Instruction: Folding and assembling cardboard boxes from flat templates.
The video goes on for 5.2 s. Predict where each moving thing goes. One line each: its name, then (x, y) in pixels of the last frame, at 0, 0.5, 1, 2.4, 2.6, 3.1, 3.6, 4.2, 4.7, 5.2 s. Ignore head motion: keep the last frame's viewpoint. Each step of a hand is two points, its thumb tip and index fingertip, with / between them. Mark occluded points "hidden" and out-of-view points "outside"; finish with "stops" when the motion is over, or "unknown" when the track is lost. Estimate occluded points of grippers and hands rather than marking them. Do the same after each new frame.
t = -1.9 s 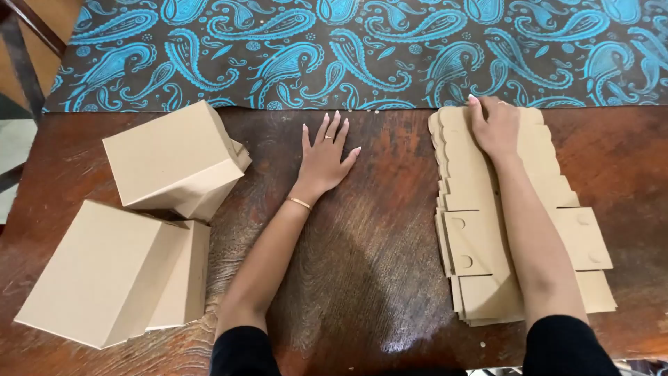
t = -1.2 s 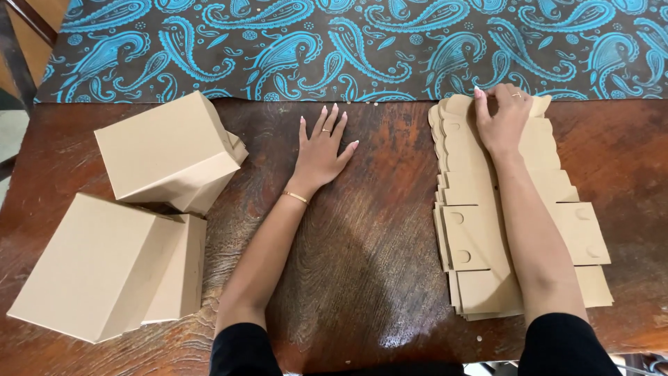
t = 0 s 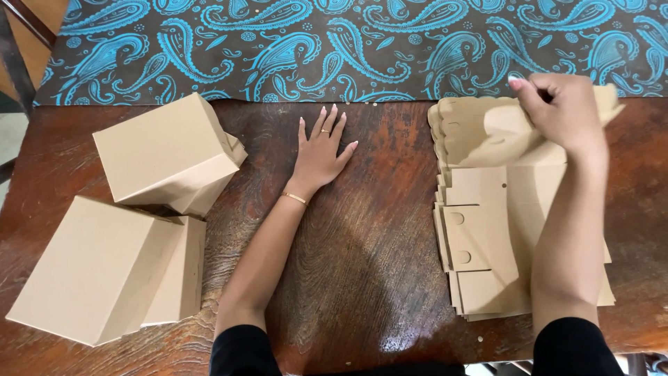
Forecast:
flat brown cardboard box template: (525, 193) hidden hidden (358, 191) (364, 191) (352, 189) (355, 191) (366, 192) stops
left hand: (356, 144)/(345, 115) (353, 146)/(342, 119) (353, 144)/(342, 119) (361, 193)/(352, 129) (378, 199)/(365, 147) (364, 194)/(351, 145) (370, 197)/(355, 149) (379, 194)/(367, 148) (388, 292)/(383, 225) (393, 286)/(385, 228)

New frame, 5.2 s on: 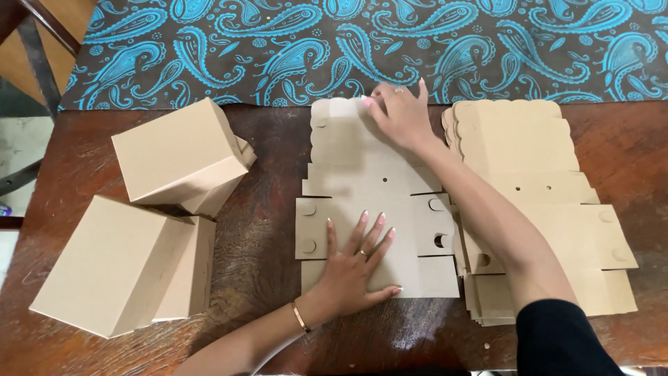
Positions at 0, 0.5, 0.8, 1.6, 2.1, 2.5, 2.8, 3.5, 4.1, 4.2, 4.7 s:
flat brown cardboard box template: (373, 194) (371, 195) (371, 195) (371, 194) (368, 191) (369, 191) (370, 190) (371, 165) (368, 165) stops
left hand: (400, 290)/(392, 232) (399, 289)/(391, 232) (399, 290)/(391, 233) (400, 299)/(402, 269) (393, 236)/(394, 229) (383, 265)/(387, 227) (390, 242)/(389, 229) (386, 161)/(375, 147) (383, 164)/(379, 151) (381, 170)/(378, 153) (368, 198)/(363, 141)
right hand: (366, 101)/(376, 102) (362, 154)/(368, 128) (363, 154)/(368, 127) (362, 156)/(370, 124) (377, 130)/(371, 121) (381, 136)/(374, 123) (380, 133)/(372, 123) (411, 104)/(380, 122) (394, 124)/(392, 110) (391, 132)/(393, 115) (396, 135)/(412, 120)

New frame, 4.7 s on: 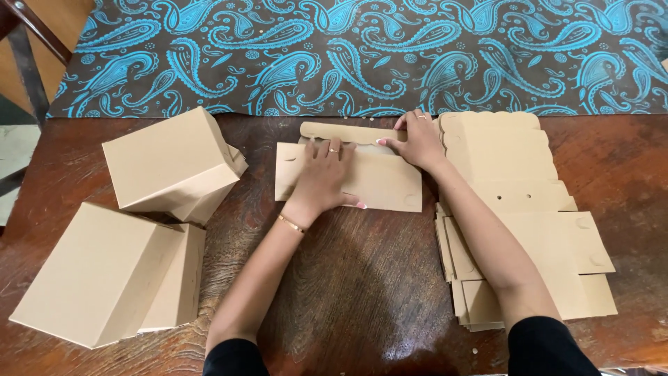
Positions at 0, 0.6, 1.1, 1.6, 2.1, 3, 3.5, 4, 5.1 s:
flat brown cardboard box template: (352, 172) (357, 192) (354, 203) (351, 201) (353, 198) (353, 200) (357, 191) (352, 214) (341, 212)
left hand: (357, 206)/(352, 150) (353, 236)/(360, 222) (362, 251)/(360, 216) (364, 249)/(357, 212) (365, 253)/(358, 211) (365, 254)/(359, 205) (344, 275)/(364, 260) (362, 211)/(358, 196) (367, 123)/(353, 115)
right hand: (383, 144)/(399, 130) (391, 137)/(385, 122) (363, 202)/(337, 172) (364, 204)/(332, 170) (354, 201)/(341, 159) (359, 166)/(360, 128) (391, 133)/(400, 115) (377, 146)/(383, 122) (378, 140)/(375, 128)

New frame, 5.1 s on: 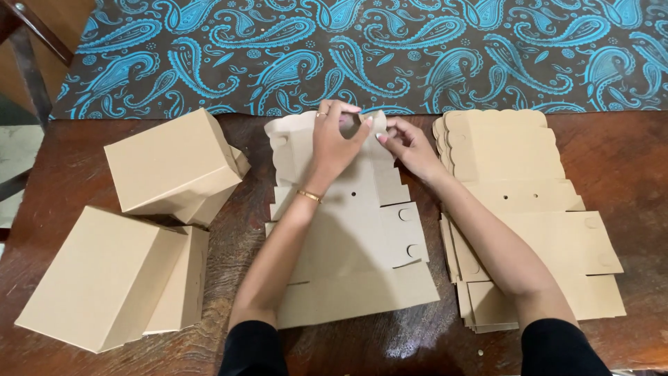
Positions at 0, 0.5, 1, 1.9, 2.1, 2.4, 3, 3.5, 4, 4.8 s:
flat brown cardboard box template: (344, 212) (351, 210) (357, 217) (357, 217) (357, 218) (358, 218) (358, 218) (354, 219) (347, 217) (364, 193)
left hand: (370, 122)/(357, 114) (372, 132)/(361, 116) (370, 136)/(371, 117) (375, 141)/(365, 123) (376, 141)/(367, 124) (379, 143)/(371, 124) (382, 146)/(373, 125) (374, 143)/(371, 132) (377, 147)/(369, 130) (364, 135)/(360, 115)
right hand: (382, 138)/(378, 127) (387, 126)/(389, 124) (388, 129)/(389, 127) (383, 134)/(385, 132) (386, 130)/(387, 104) (389, 129)/(381, 108) (385, 133)/(382, 107) (387, 140)/(383, 110) (387, 142)/(392, 110) (418, 110)/(423, 110)

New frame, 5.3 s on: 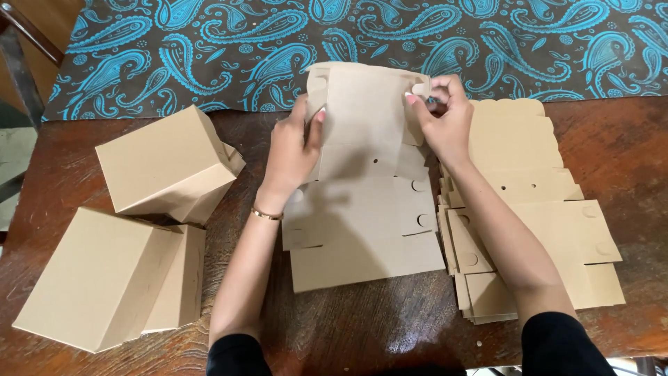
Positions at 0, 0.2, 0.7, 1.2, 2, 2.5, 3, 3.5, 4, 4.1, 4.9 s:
flat brown cardboard box template: (362, 180) (363, 181) (361, 182) (360, 194) (365, 208) (366, 209) (366, 210) (368, 215) (370, 217) (370, 217) (372, 224)
left hand: (320, 116)/(316, 102) (325, 118)/(321, 104) (324, 119)/(321, 106) (337, 124)/(335, 105) (357, 139)/(365, 123) (372, 146)/(354, 132) (357, 134)/(348, 143) (370, 147)/(355, 158) (371, 152)/(367, 164) (373, 155)/(369, 164) (388, 175)/(375, 174)
right hand: (415, 95)/(429, 86) (419, 98)/(419, 91) (421, 99)/(417, 89) (400, 110)/(410, 79) (402, 126)/(411, 98) (399, 127)/(437, 112) (403, 134)/(404, 137) (400, 149)/(388, 164) (396, 153)/(382, 173) (399, 152)/(383, 175) (408, 160)/(393, 179)

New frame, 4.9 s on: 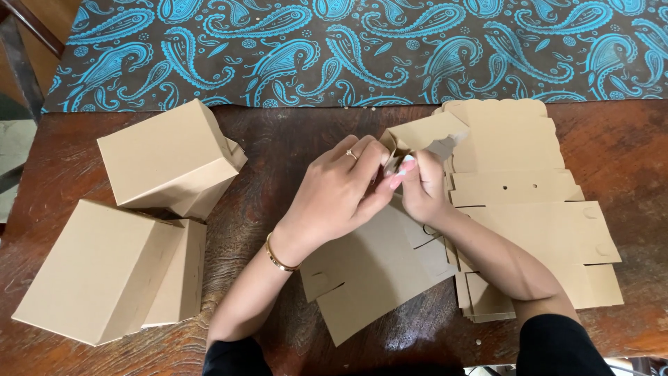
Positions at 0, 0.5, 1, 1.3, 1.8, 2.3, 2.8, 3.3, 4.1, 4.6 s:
flat brown cardboard box template: (376, 221) (373, 224) (374, 221) (373, 213) (368, 204) (363, 188) (344, 186) (358, 172) (354, 167) (344, 191)
left hand: (395, 172)/(381, 171) (413, 179)/(375, 177) (405, 161)/(377, 167) (396, 155)/(375, 158) (351, 132)/(336, 142) (310, 116)/(306, 118) (287, 113)/(283, 113) (330, 133)/(319, 87) (346, 134)/(338, 127) (357, 162)/(378, 131)
right hand: (412, 158)/(397, 178) (419, 170)/(411, 173) (406, 154)/(404, 156) (400, 153)/(401, 151) (374, 158)/(361, 129) (397, 128)/(396, 110) (410, 142)/(414, 136) (396, 127)/(405, 134) (396, 124)/(394, 133) (375, 151)/(372, 143)

